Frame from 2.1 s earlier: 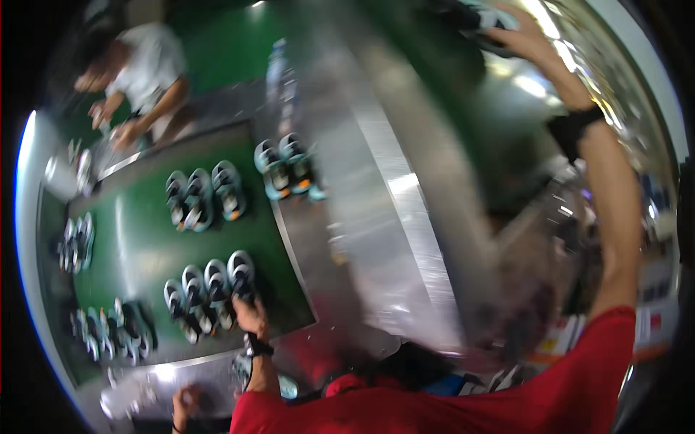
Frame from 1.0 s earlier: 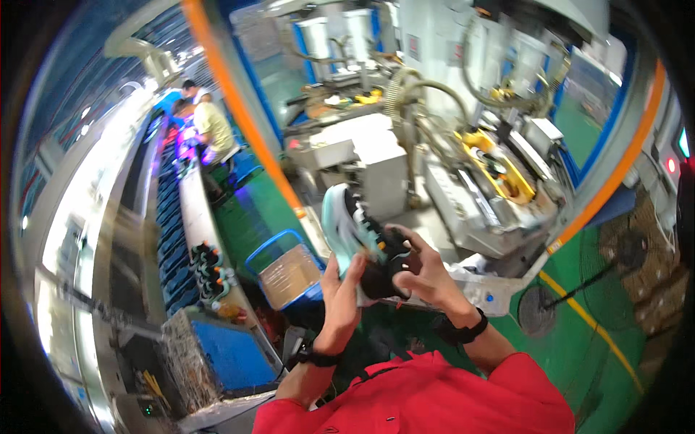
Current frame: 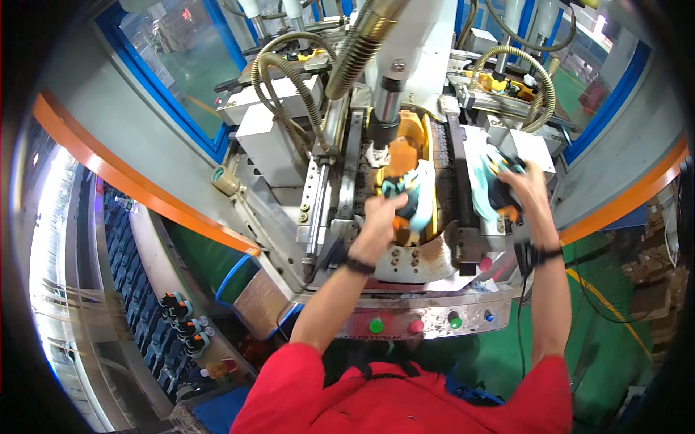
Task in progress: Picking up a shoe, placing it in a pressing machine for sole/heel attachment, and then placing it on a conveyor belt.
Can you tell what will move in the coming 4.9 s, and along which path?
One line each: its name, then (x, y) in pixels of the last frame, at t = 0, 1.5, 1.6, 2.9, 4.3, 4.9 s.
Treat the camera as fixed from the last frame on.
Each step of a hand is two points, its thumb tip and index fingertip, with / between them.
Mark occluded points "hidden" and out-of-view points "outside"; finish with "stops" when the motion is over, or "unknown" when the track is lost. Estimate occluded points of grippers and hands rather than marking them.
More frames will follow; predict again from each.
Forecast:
black and mint sneaker: (496, 187) (417, 175) (417, 175) hidden hidden hidden
black and mint sneaker: (410, 197) (298, 369) (301, 366) outside outside outside
left hand: (404, 197)/(404, 195) (293, 389)/(288, 376) (297, 388)/(291, 375) outside outside outside
right hand: (502, 175)/(510, 169) (439, 46)/(456, 29) (421, 26)/(437, 13) (100, 379)/(95, 377) unknown

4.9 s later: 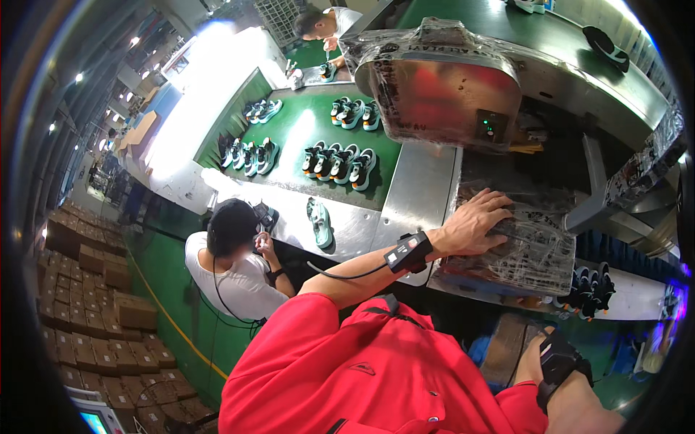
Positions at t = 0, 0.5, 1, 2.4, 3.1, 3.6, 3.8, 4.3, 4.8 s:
black and mint sneaker: (606, 49) (606, 49) (572, 26) (518, 242) (516, 300) outside outside outside outside
left hand: (503, 242)/(511, 213) (575, 82)/(567, 62) (554, 27)/(539, 3) (490, 240)/(514, 194) (487, 292)/(522, 271) outside outside outside outside

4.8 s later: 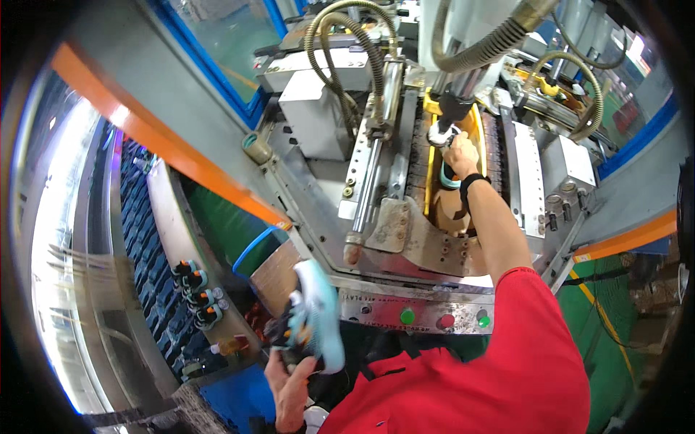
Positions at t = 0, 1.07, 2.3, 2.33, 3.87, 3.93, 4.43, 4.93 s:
black and mint sneaker: (308, 320) outside outside stops
black and mint sneaker: hidden hidden hidden hidden (584, 262) (583, 258) (484, 167) (461, 159)
black and mint sneaker: hidden hidden hidden hidden (468, 161) (463, 160) (421, 289) (319, 399)
left hand: (313, 358)/(296, 331) outside outside outside (484, 178)/(461, 161) (475, 177)/(454, 162) (408, 321)/(401, 298) (339, 415)/(325, 405)
right hand: (453, 145)/(463, 137) (250, 334)/(242, 329) unknown

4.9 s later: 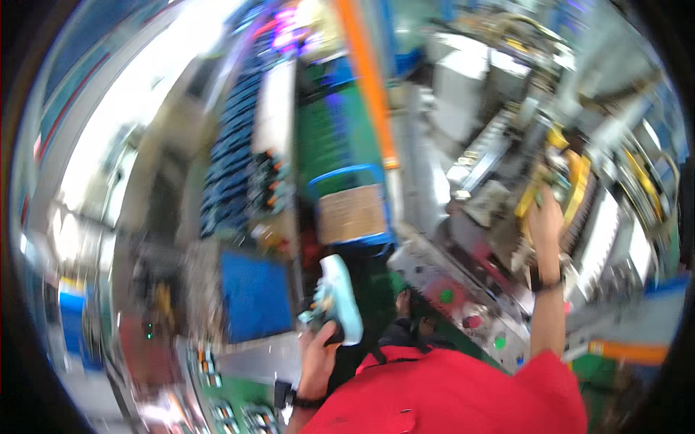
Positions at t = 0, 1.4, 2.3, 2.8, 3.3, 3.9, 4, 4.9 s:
black and mint sneaker: (335, 302) (265, 388) (263, 397) stops
black and mint sneaker: hidden hidden (123, 196) (112, 223) (190, 291) (209, 293) (203, 292) (583, 278)
left hand: (338, 329)/(333, 314) (276, 384)/(268, 393) (104, 261)/(104, 261) (101, 254)/(104, 261) (174, 312)/(181, 308) (216, 306)/(193, 300) (214, 310)/(191, 303) (550, 224)/(543, 205)
right hand: (533, 200)/(538, 191) (236, 200)/(241, 188) (219, 245)/(214, 235) (218, 249)/(212, 239) (204, 291)/(192, 268) (210, 297)/(195, 277) (209, 296)/(193, 277) (585, 304)/(603, 285)

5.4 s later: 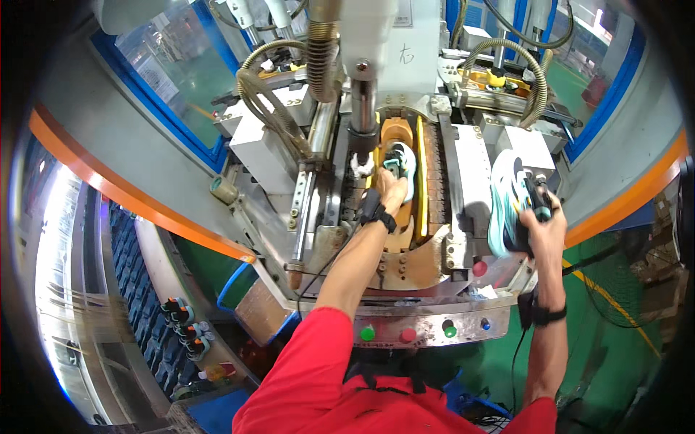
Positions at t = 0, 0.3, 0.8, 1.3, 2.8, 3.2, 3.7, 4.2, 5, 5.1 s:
black and mint sneaker: (517, 204) (423, 171) (396, 170) (396, 170) hidden hidden hidden hidden hidden hidden
black and mint sneaker: (399, 168) (364, 254) (256, 357) (278, 362) outside outside outside stops
black and mint sneaker: hidden hidden hidden hidden hidden hidden hidden hidden (344, 326) (410, 289)
left hand: (404, 179)/(389, 173) (354, 281)/(353, 265) (261, 381)/(259, 371) (279, 389)/(276, 378) outside outside outside outside (326, 344)/(317, 311) (365, 281)/(354, 256)
right hand: (527, 213)/(538, 193) (421, 154)/(434, 145) (375, 220)/(377, 209) (355, 314)/(353, 307) unknown

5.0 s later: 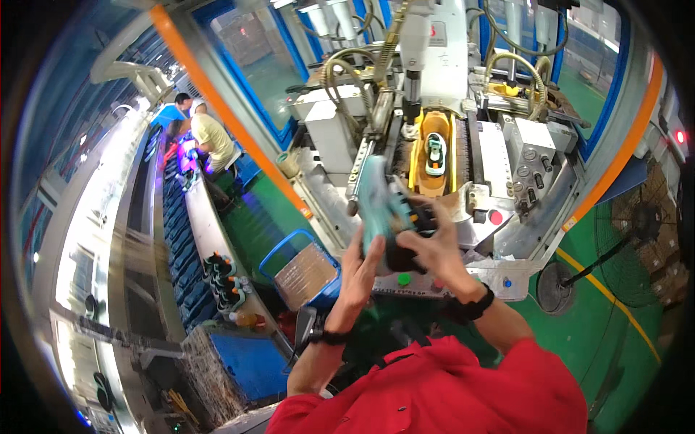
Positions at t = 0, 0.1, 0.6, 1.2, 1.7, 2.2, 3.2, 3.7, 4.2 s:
black and mint sneaker: (435, 153) (435, 153) (432, 148) (319, 213) (320, 254) (319, 262) (314, 371) outside outside
black and mint sneaker: (392, 217) (442, 187) (522, 175) (433, 155) (428, 139) (428, 139) hidden hidden hidden
left hand: (375, 236)/(368, 221) (407, 198)/(398, 192) (439, 161)/(423, 155) (316, 256)/(310, 248) (309, 292)/(302, 285) (312, 295)/(307, 289) (331, 374)/(326, 375) outside outside
right hand: (400, 237)/(408, 202) (450, 209)/(460, 180) (528, 184)/(538, 170) (434, 147)/(443, 138) (392, 267)/(388, 260) (428, 103)/(437, 89) unknown

